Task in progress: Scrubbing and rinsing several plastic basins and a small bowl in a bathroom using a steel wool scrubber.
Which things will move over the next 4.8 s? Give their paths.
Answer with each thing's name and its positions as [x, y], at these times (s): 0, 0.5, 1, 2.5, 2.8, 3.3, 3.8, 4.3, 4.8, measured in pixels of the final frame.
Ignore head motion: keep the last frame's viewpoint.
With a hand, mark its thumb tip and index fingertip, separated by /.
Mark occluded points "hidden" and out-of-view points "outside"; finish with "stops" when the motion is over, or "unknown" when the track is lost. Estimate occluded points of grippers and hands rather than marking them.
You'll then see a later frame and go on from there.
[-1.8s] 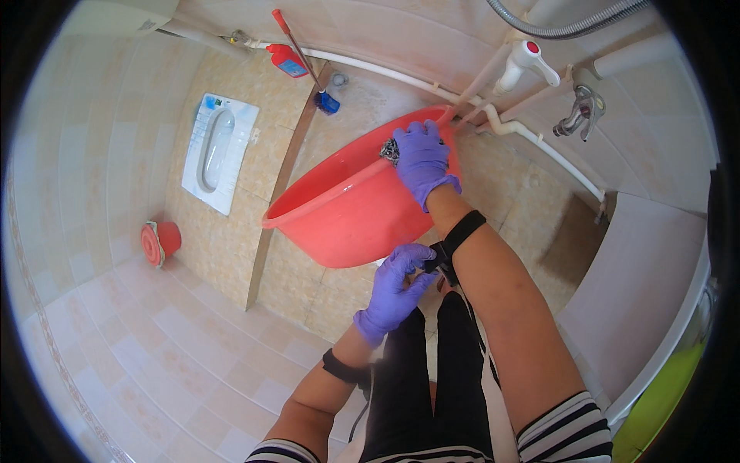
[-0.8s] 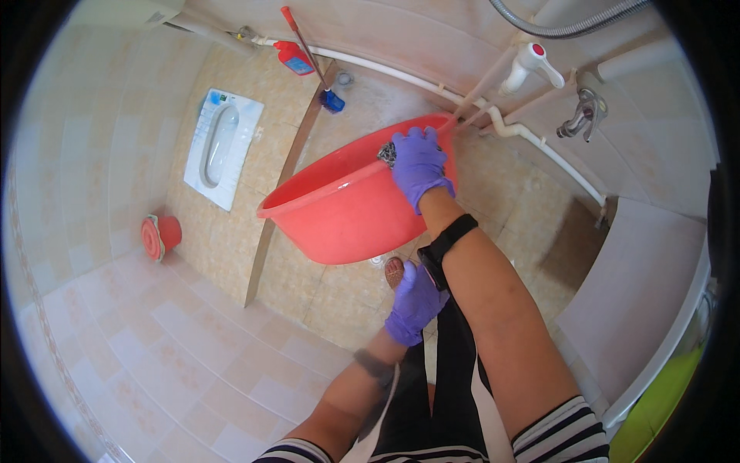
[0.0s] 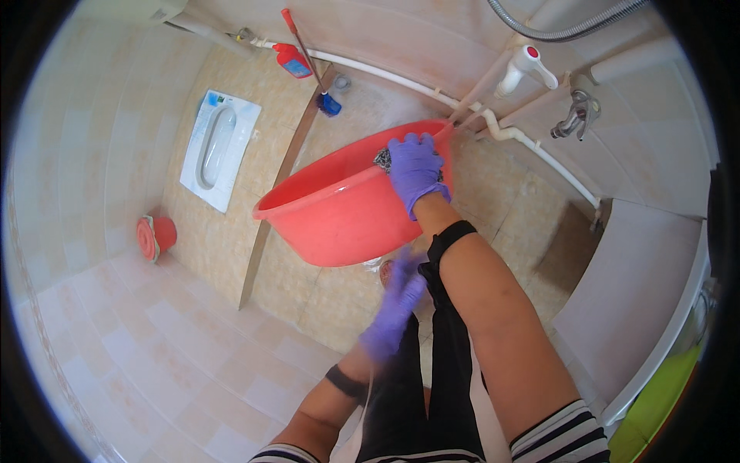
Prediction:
large red plastic basin: [350, 200] [352, 200] [355, 203] [351, 194] [356, 198] [407, 199] [409, 185] [405, 188] [392, 199]
steel wool scrubber: [387, 160] [390, 171] [383, 180] [388, 179] [398, 176] [468, 157] [476, 140] [471, 139] [482, 158]
left hand: [424, 274]/[422, 251] [435, 262]/[426, 251] [429, 284]/[426, 275] [442, 227]/[440, 211] [357, 220]/[342, 200] [397, 197]/[384, 193] [416, 167]/[400, 164] [419, 167]/[399, 164] [425, 161]/[400, 161]
right hand: [393, 155]/[394, 146] [386, 161]/[385, 154] [368, 176]/[367, 167] [365, 181]/[367, 169] [383, 169]/[382, 160] [464, 164]/[464, 140] [469, 150]/[478, 121] [469, 153]/[479, 118] [480, 145]/[476, 115]

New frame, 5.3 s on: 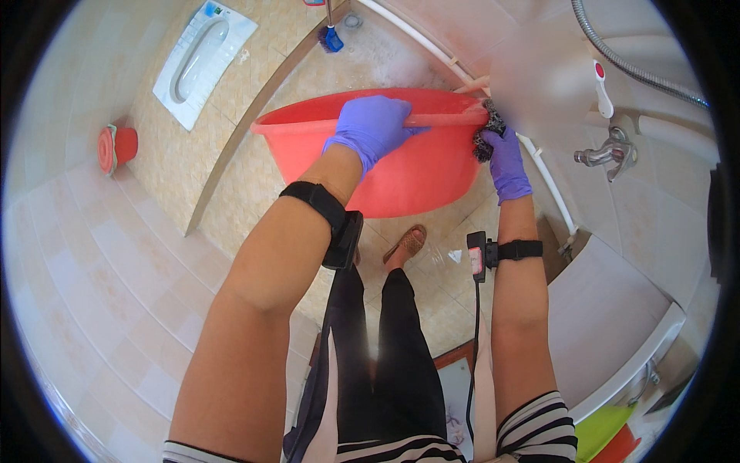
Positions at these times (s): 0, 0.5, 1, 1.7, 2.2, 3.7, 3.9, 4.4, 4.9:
large red plastic basin: [373, 153] [372, 152] [376, 144] [355, 147] [382, 146] [246, 267] [228, 278] [221, 282] [237, 256]
steel wool scrubber: [488, 132] [486, 131] [481, 128] [445, 210] [546, 154] [466, 251] [456, 259] [443, 271] [463, 311]
left hand: [422, 128]/[397, 120] [423, 128]/[396, 119] [415, 125]/[393, 117] [267, 152]/[263, 149] [322, 159]/[314, 174] [257, 270]/[253, 272] [245, 293]/[236, 287] [213, 294]/[216, 287] [203, 295]/[202, 286]
right hand: [484, 131]/[494, 101] [483, 130]/[496, 99] [466, 141]/[494, 115] [441, 213]/[454, 194] [537, 162]/[571, 124] [467, 248]/[471, 217] [455, 254]/[460, 227] [450, 270]/[459, 247] [454, 303]/[466, 283]

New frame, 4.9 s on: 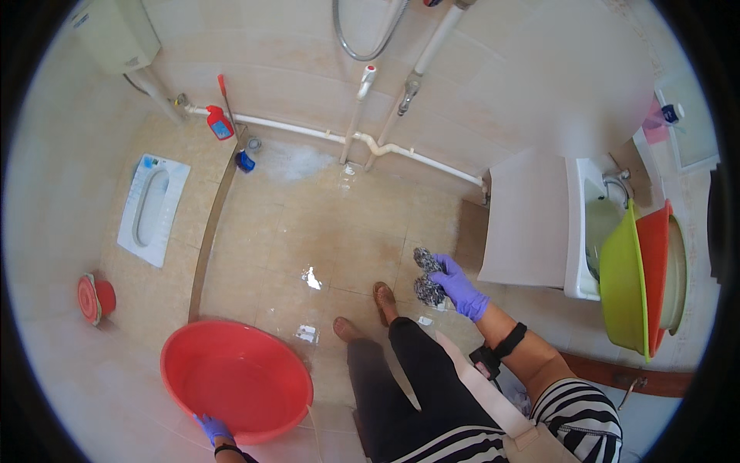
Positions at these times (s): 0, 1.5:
left hand: [221, 425]/[216, 419] [439, 342]/[449, 327]
right hand: [417, 275]/[415, 259] [532, 305]/[524, 291]

